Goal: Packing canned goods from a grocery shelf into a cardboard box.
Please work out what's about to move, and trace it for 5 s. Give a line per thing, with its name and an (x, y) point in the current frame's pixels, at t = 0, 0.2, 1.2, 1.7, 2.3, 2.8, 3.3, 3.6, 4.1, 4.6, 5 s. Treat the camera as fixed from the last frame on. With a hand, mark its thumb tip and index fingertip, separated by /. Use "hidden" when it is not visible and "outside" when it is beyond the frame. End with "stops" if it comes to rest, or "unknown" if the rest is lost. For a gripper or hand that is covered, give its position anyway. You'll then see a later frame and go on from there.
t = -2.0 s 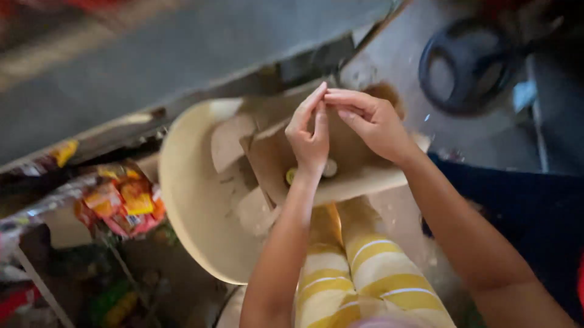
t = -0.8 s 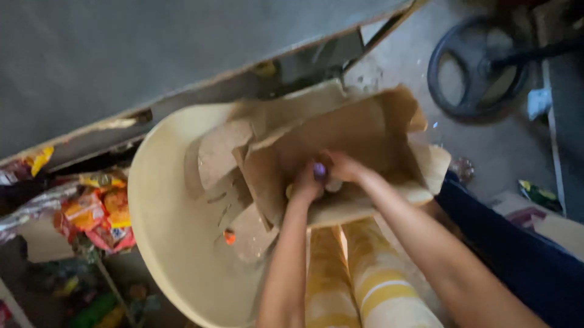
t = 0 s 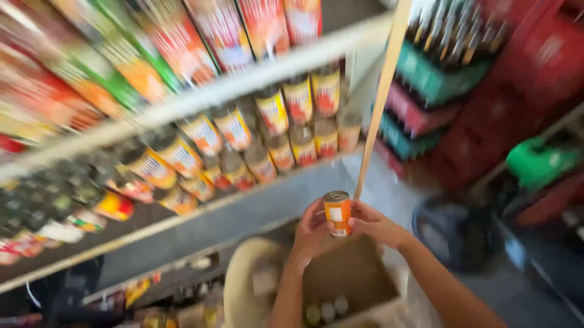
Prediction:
orange can: (338, 213) (351, 175) (327, 19) (327, 9) hidden hidden hidden hidden outside stops
black Family's sardine can: (341, 305) (341, 305) (341, 305) (341, 305) (341, 305) (349, 294) (345, 274) (344, 246) (375, 100) (382, 34) (361, 30)
left hand: (332, 224)/(325, 200) (338, 187)/(329, 152) (341, 61)/(329, 23) (347, 69)/(343, 27) (327, 201)/(322, 188) (341, 296)/(343, 281) (337, 273)/(331, 267) (333, 238)/(331, 234) (377, 124)/(350, 87) (376, 70)/(356, 29) (365, 83)/(359, 45)
right hand: (349, 219)/(340, 204) (365, 174)/(351, 158) (332, 36)/(346, 24) (344, 37)/(347, 13) (336, 204)/(328, 184) (362, 290)/(355, 281) (345, 278)/(349, 275) (351, 260)/(348, 242) (385, 126)/(390, 89) (382, 61)/(403, 23) (367, 51)/(380, 40)

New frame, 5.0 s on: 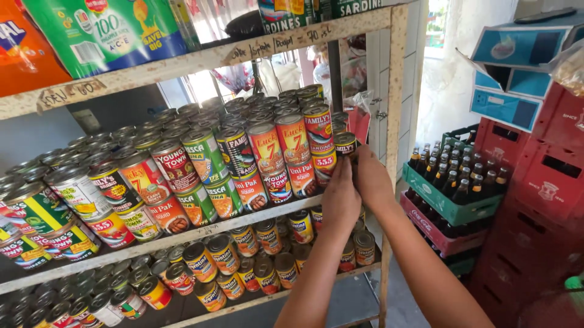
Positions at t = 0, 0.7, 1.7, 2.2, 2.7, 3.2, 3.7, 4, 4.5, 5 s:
black Family's sardine can: (344, 148) (341, 138) hidden hidden hidden (355, 153) stops
light green Fresca can: outside outside outside outside outside (366, 289) (365, 170) (353, 167) (350, 158) (358, 161)
left hand: (349, 180)/(344, 156) (349, 181)/(343, 149) outside outside outside (359, 291)/(353, 273) (359, 184)/(348, 161) (357, 199)/(356, 175) (353, 198)/(348, 169) (365, 236)/(366, 205)
right hand: (350, 159)/(360, 154) (351, 161)/(353, 141) outside outside outside (384, 292)/(380, 280) (368, 178)/(374, 150) (358, 179)/(364, 158) (357, 176)/(360, 170) (371, 233)/(376, 209)

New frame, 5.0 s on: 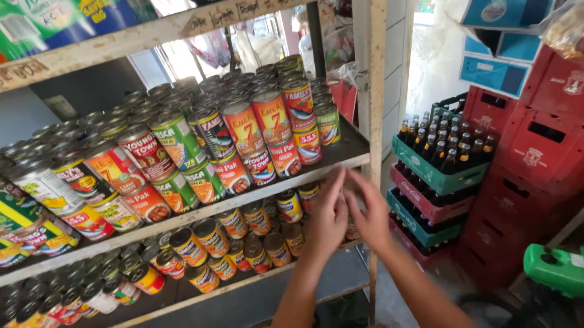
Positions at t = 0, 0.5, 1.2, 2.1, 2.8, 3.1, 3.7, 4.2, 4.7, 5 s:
green and yellow Mega can: outside outside outside (356, 217) (343, 132) (347, 130) (358, 137) hidden hidden hidden
left hand: (340, 195)/(339, 165) (337, 290)/(335, 270) outside (342, 230)/(340, 220) (339, 152)/(326, 133) (340, 175)/(336, 154) outside/(234, 315) outside outside outside
right hand: (348, 194)/(351, 171) (343, 294)/(336, 275) outside (364, 233)/(363, 211) (347, 152)/(359, 122) (361, 151)/(362, 137) outside outside outside outside

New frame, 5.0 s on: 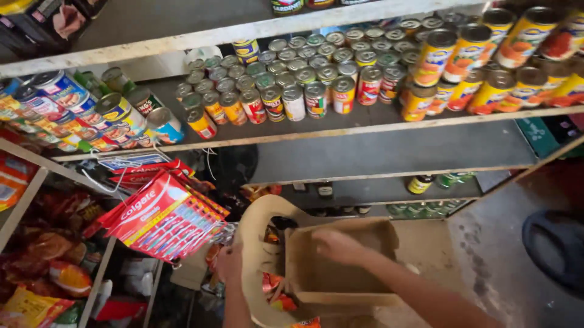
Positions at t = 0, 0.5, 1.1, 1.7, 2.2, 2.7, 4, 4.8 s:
open cardboard box: (345, 262) (365, 234) stops
beige plastic chair: (265, 260) (286, 228) stops
white-label can: (294, 103) (288, 113) (297, 133) (344, 224) hidden hidden (328, 244) (328, 244)
green and red label can: (316, 100) (316, 100) (316, 100) (316, 100) (316, 100) (316, 100) (341, 174) hidden
left hand: (240, 241)/(237, 244) (287, 119)/(283, 104) (309, 145)/(285, 123) (343, 225)/(339, 209) (342, 217)/(338, 210) (332, 162)/(330, 152) (342, 181)/(335, 157) (341, 237)/(342, 225)
right hand: (319, 251)/(312, 238) (299, 118)/(294, 101) (312, 144)/(306, 131) (345, 223)/(341, 208) (346, 229)/(340, 221) (340, 170)/(334, 159) (348, 183)/(352, 176) (346, 238)/(344, 233)

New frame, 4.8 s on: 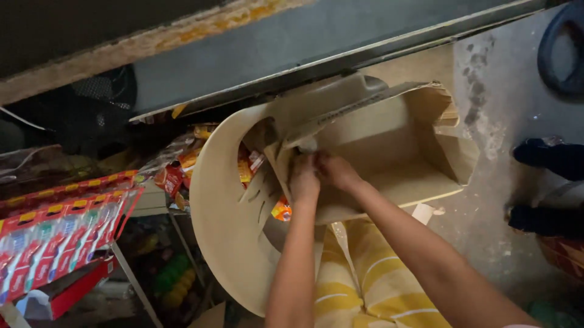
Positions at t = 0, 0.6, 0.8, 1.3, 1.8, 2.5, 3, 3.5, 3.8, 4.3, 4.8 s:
dark-label can: outside outside outside (28, 84) (54, 101) (317, 189) (301, 186) hidden hidden hidden hidden
yellow and red can: outside outside outside outside outside outside outside outside outside outside (299, 74)
left hand: (313, 170)/(312, 154) (297, 162)/(292, 144) (240, 160)/(229, 142) outside (42, 154)/outside (323, 211)/(312, 167) (302, 194)/(293, 171) (307, 178)/(304, 172) (301, 183)/(292, 160) (287, 215)/(266, 160) (311, 96)/(241, 28)
right hand: (319, 172)/(316, 165) (303, 162)/(298, 147) (250, 176)/(236, 154) (18, 109)/outside (69, 155)/(40, 135) (340, 199)/(319, 173) (311, 189)/(299, 175) (311, 183)/(302, 173) (301, 181)/(292, 161) (286, 180)/(278, 149) (334, 68)/(346, 8)

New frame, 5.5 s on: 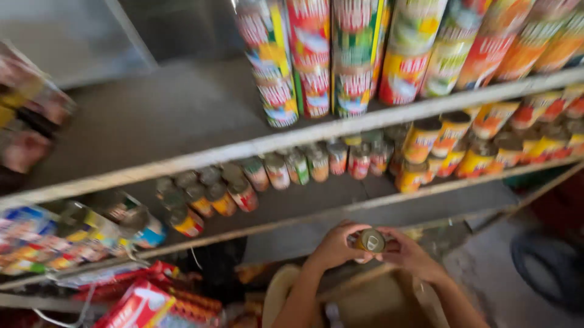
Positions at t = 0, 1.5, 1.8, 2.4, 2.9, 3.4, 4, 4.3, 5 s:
yellow and red can: (369, 241) (358, 297) (358, 319) (358, 319) (358, 319) (358, 319) (358, 319) hidden hidden
red-label can: (242, 193) (242, 193) (242, 193) (242, 193) (263, 209) (262, 214) (370, 254) (380, 271) (356, 292)
left hand: (369, 257)/(369, 229) (358, 301)/(353, 285) (355, 280)/(351, 269) (287, 231)/(278, 216) (272, 215)/(251, 199) (271, 215)/(253, 203) (371, 262)/(362, 237) (383, 290)/(378, 269) (363, 315)/(366, 302)
right hand: (378, 258)/(373, 232) (362, 304)/(362, 297) (358, 283)/(354, 269) (289, 240)/(283, 221) (274, 211)/(273, 189) (272, 208)/(270, 197) (376, 254)/(369, 238) (385, 290)/(381, 273) (366, 319)/(362, 311)

